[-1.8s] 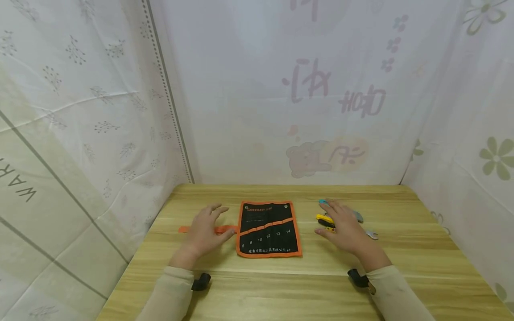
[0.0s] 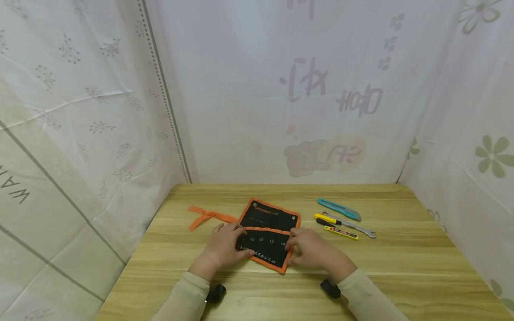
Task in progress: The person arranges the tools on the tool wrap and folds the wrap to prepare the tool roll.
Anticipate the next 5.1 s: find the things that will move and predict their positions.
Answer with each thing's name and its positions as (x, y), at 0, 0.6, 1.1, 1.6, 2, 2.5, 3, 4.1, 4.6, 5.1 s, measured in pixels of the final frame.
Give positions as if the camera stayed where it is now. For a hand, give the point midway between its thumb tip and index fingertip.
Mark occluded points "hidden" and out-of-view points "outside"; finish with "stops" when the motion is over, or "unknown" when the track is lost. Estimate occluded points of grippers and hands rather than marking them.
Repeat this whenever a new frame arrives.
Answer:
left hand: (244, 244) (245, 247) (244, 244) (243, 243) (244, 243) (247, 248) (247, 247) (257, 253) (266, 264) (268, 264)
right hand: (280, 261) (284, 239) (288, 240) (293, 240) (291, 244) (288, 247) (286, 247) (287, 247) (287, 241) (307, 223)

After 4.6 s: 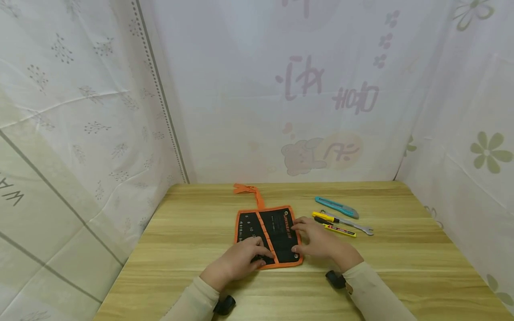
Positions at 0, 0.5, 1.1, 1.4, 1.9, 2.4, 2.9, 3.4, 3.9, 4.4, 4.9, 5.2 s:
blue utility knife: (337, 207) (337, 207) (337, 207) (337, 207) (337, 207) (337, 206) (337, 206) (338, 206) (325, 204) (312, 213) (302, 231) (297, 240)
right hand: (285, 240) (305, 221) (320, 212) (327, 208) (335, 205) (337, 207) (338, 209) (339, 210) (325, 208) (314, 218) (305, 235) (301, 243)

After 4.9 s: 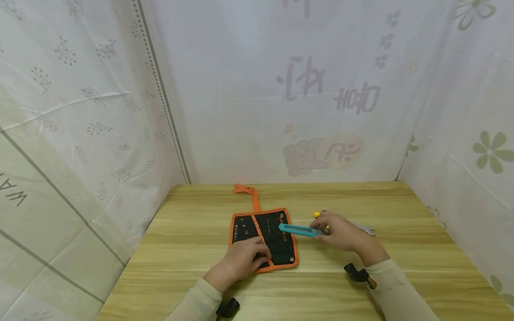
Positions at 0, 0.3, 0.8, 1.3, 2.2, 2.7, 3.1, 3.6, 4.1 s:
blue utility knife: (303, 231) (298, 240) (294, 250) (295, 252) (292, 255) (288, 258) (285, 259) stops
right hand: (306, 236) (302, 243) (298, 252) (299, 253) (292, 257) (288, 260) (285, 261) (281, 262) (279, 263)

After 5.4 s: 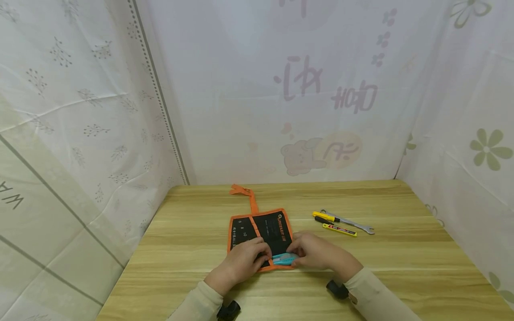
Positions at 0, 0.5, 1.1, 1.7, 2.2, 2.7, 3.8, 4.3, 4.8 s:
right hand: (282, 262) (278, 264) (275, 265) (273, 266) (273, 267) (273, 266) (277, 258) (283, 248) (289, 239)

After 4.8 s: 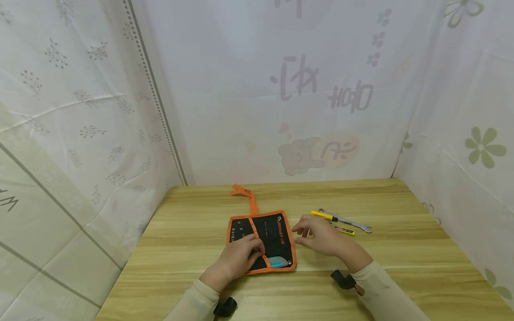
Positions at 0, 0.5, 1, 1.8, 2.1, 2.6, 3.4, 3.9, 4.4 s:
right hand: (287, 238) (296, 228) (306, 220) (331, 212) (339, 214) (343, 221) (348, 226) (350, 224) (349, 219)

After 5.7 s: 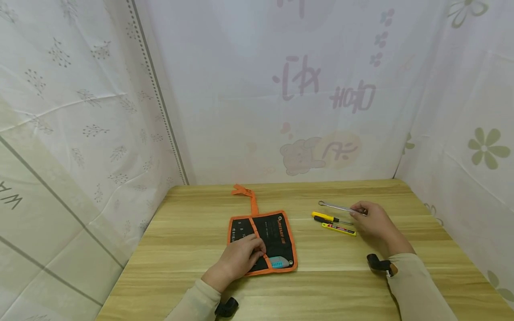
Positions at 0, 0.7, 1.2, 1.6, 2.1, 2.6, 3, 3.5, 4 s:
silver combination wrench: (342, 209) (328, 209) (317, 213) (312, 216) (308, 219) (301, 225) (298, 230) (294, 234) (292, 240)
right hand: (345, 213) (330, 213) (320, 217) (315, 219) (310, 222) (304, 228) (300, 232) (297, 235) (295, 240)

